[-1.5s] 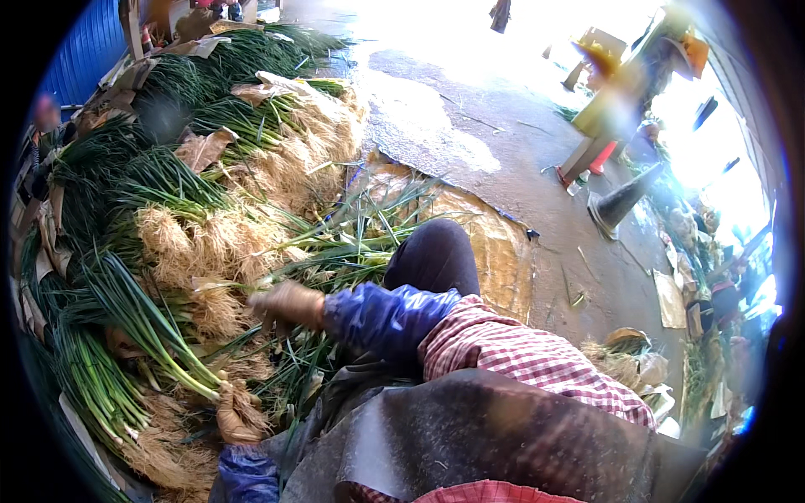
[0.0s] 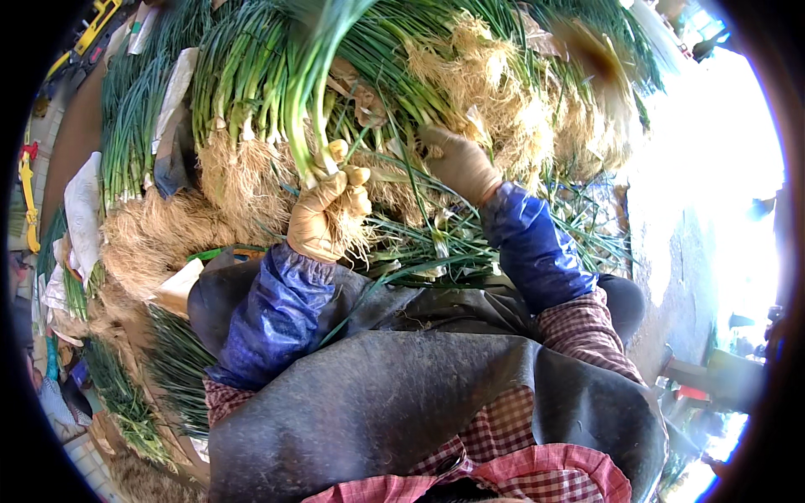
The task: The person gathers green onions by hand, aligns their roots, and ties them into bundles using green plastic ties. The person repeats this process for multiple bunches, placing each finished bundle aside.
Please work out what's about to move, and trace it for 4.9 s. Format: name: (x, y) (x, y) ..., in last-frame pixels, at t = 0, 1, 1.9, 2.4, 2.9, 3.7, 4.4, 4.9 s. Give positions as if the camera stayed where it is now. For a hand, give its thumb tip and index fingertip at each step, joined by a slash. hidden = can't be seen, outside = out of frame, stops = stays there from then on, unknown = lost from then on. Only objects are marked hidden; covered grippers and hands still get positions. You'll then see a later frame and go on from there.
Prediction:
bunch of green onions: (312, 126) (326, 128) (345, 138) (336, 142) (337, 149) (313, 121) (303, 113) (308, 108)
green onion leaf: hidden hidden (437, 89) (454, 93) hidden hidden hidden hidden
left hand: (335, 179)/(340, 147) (367, 174)/(365, 163) (394, 191)/(392, 181) (373, 178)/(380, 172) (380, 188)/(390, 181) (355, 185)/(369, 162) (348, 161)/(361, 158) (340, 157)/(350, 127)
right hand: (429, 160)/(420, 138) (386, 163)/(388, 165) (421, 121)/(414, 129) (443, 114)/(427, 115) (394, 134)/(377, 142) (445, 245)/(450, 237) (448, 223)/(449, 218) (484, 244)/(470, 228)

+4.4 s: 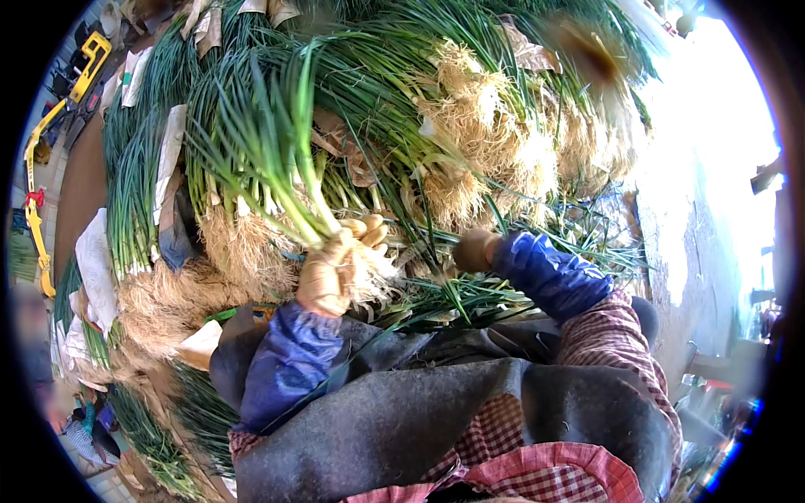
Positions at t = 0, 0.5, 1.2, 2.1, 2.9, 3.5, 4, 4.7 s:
bunch of green onions: (292, 189) (294, 188) (313, 192) (314, 206) (332, 220) (333, 215) (351, 218) (344, 225)
single green onion: hidden hidden hidden (470, 104) (386, 201) (382, 198) (388, 194) (388, 206)
left hand: (344, 233)/(357, 228) (333, 237)/(341, 200) (371, 239)/(377, 217) (371, 248)/(380, 226) (390, 264)/(391, 246) (383, 257)/(394, 238) (404, 266)/(406, 251) (385, 265)/(401, 256)
right hand: (456, 270)/(457, 262) (496, 280)/(480, 264) (437, 74)/(455, 46) (478, 147)/(489, 146) (423, 190)/(416, 193) (416, 209)/(406, 210) (399, 230)/(404, 224) (395, 233)/(384, 225)

